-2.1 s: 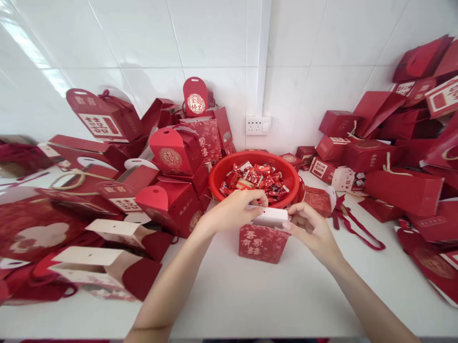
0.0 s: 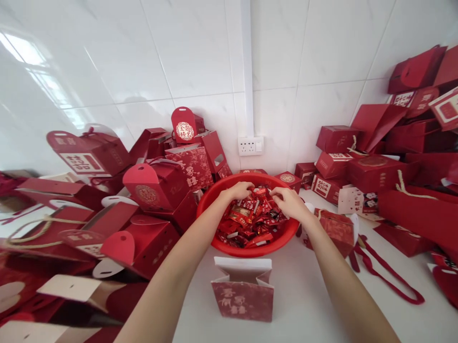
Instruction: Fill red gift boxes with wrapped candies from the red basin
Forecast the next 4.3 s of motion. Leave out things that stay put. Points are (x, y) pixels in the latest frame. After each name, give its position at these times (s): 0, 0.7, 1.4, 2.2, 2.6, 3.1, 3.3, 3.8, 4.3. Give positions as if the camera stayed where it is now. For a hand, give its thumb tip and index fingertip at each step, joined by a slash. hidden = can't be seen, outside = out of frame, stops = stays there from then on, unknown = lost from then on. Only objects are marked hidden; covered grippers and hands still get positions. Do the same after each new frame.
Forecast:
bunch of red and white wrapped candies: hidden (266, 205) (265, 197) (270, 191) (273, 189) stops
right hand: (275, 196)/(267, 197) (265, 214)/(262, 201) (270, 191)/(270, 187) (273, 186)/(275, 182) (276, 184)/(278, 180) stops

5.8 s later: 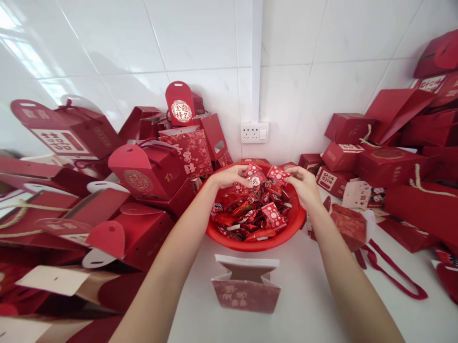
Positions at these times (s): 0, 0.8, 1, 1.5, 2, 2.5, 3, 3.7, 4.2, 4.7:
bunch of red and white wrapped candies: (278, 176) (279, 180) (285, 183) (283, 185) (285, 184) (285, 182) (282, 181) stops
left hand: (254, 189)/(259, 176) (250, 175)/(254, 174) (249, 185)/(252, 184) (254, 208)/(256, 200) (252, 206)/(253, 203) (264, 186)/(261, 183) (267, 179)/(262, 185) (267, 183)/(268, 187) (236, 190)/(233, 191) (241, 198)/(237, 195)
right hand: (282, 176)/(285, 173) (280, 168)/(285, 170) (279, 168)/(286, 173) (277, 171)/(283, 175) (278, 169)/(284, 175) (276, 173)/(279, 174) (269, 181)/(274, 178) stops

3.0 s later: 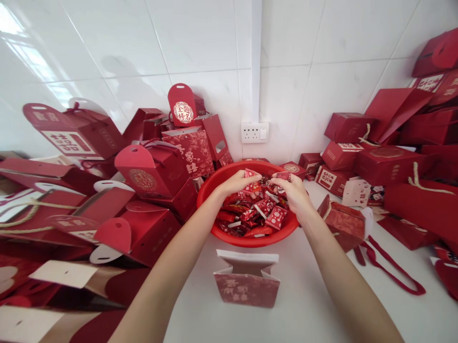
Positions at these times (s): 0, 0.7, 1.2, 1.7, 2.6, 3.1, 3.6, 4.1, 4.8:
left hand: (267, 178)/(263, 184) (267, 182)/(268, 186) (237, 189)/(234, 190) (242, 197)/(238, 194) (260, 192)/(248, 195) (266, 180)/(265, 185) (268, 183)/(268, 183) (253, 206)/(258, 200) (243, 177)/(246, 181)
right hand: (269, 180)/(274, 177) (270, 180)/(274, 177) (270, 180)/(274, 178) (270, 181)/(273, 177) (269, 181)/(273, 177) (262, 183)/(270, 182) (264, 182)/(274, 181) (285, 171)/(287, 170) (281, 172)/(286, 172)

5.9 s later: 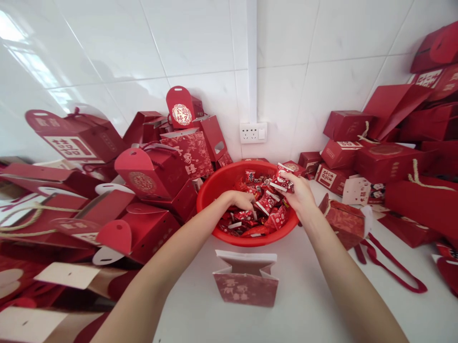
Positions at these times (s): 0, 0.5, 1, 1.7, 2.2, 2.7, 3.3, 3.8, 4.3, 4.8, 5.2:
small red wrapped candies: hidden hidden hidden hidden hidden hidden hidden hidden (247, 194) (240, 183) (244, 190)
left hand: (255, 223)/(254, 218) (257, 192)/(264, 183) (258, 189)/(261, 177) (262, 187)/(261, 178) (260, 179)/(255, 182) (255, 173)/(255, 180) (235, 212)/(247, 214) (236, 228)/(243, 224) (244, 210)/(247, 204) (249, 182)/(240, 193) (252, 180)/(244, 191)
right hand: (279, 173)/(283, 171) (280, 172)/(284, 170) (277, 173)/(282, 171) (273, 174)/(278, 172) (272, 174)/(276, 172) (273, 175)/(276, 172) (272, 175)/(275, 173) (270, 176)/(273, 174) stops

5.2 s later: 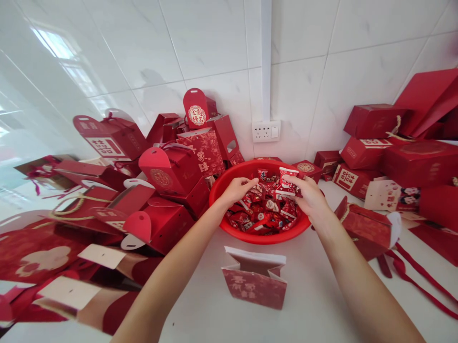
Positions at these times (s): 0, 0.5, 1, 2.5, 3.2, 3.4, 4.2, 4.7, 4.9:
red floral paper gift bag: (255, 280) (255, 280) (255, 280) (260, 273) (259, 272) (259, 270) (265, 265) (257, 234) (258, 243)
bunch of red and white wrapped candies: (287, 182) (286, 181) (278, 182) (262, 234) (248, 260) hidden hidden hidden hidden
small red wrapped candies: (255, 189) (256, 186) (245, 191) hidden hidden hidden hidden hidden hidden
left hand: (262, 179)/(254, 190) (261, 178)/(255, 188) (245, 169)/(262, 178) (244, 271)/(249, 256) (240, 279)/(251, 242) (242, 280)/(251, 239) (244, 267)/(260, 249) (228, 215)/(237, 202) (225, 212)/(228, 181)
right hand: (281, 176)/(283, 173) (280, 176)/(284, 173) (272, 180)/(274, 174) (265, 241)/(257, 241) (243, 239)/(249, 227) (248, 224)/(257, 227) (271, 218)/(273, 212) (257, 219)/(252, 191) (256, 216)/(253, 193)

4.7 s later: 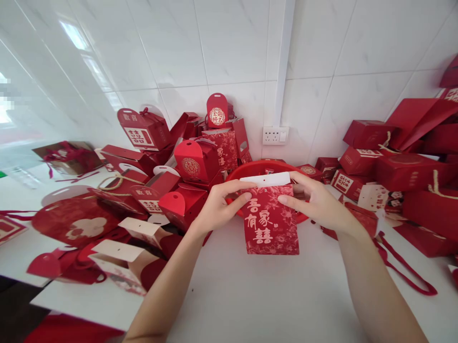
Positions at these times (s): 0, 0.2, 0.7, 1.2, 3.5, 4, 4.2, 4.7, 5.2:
red floral paper gift bag: (270, 215) (270, 222) (267, 225) (268, 225) hidden hidden hidden hidden hidden
left hand: (252, 194)/(257, 187) (251, 192)/(251, 170) (250, 193)/(251, 187) (248, 194)/(253, 184) unknown
right hand: (277, 197)/(270, 179) (277, 193)/(271, 180) (282, 182)/(270, 186) (278, 189)/(274, 195) (322, 191)/(318, 187) (332, 187)/(326, 185) (342, 183)/(336, 182) (390, 175)/(388, 162) outside

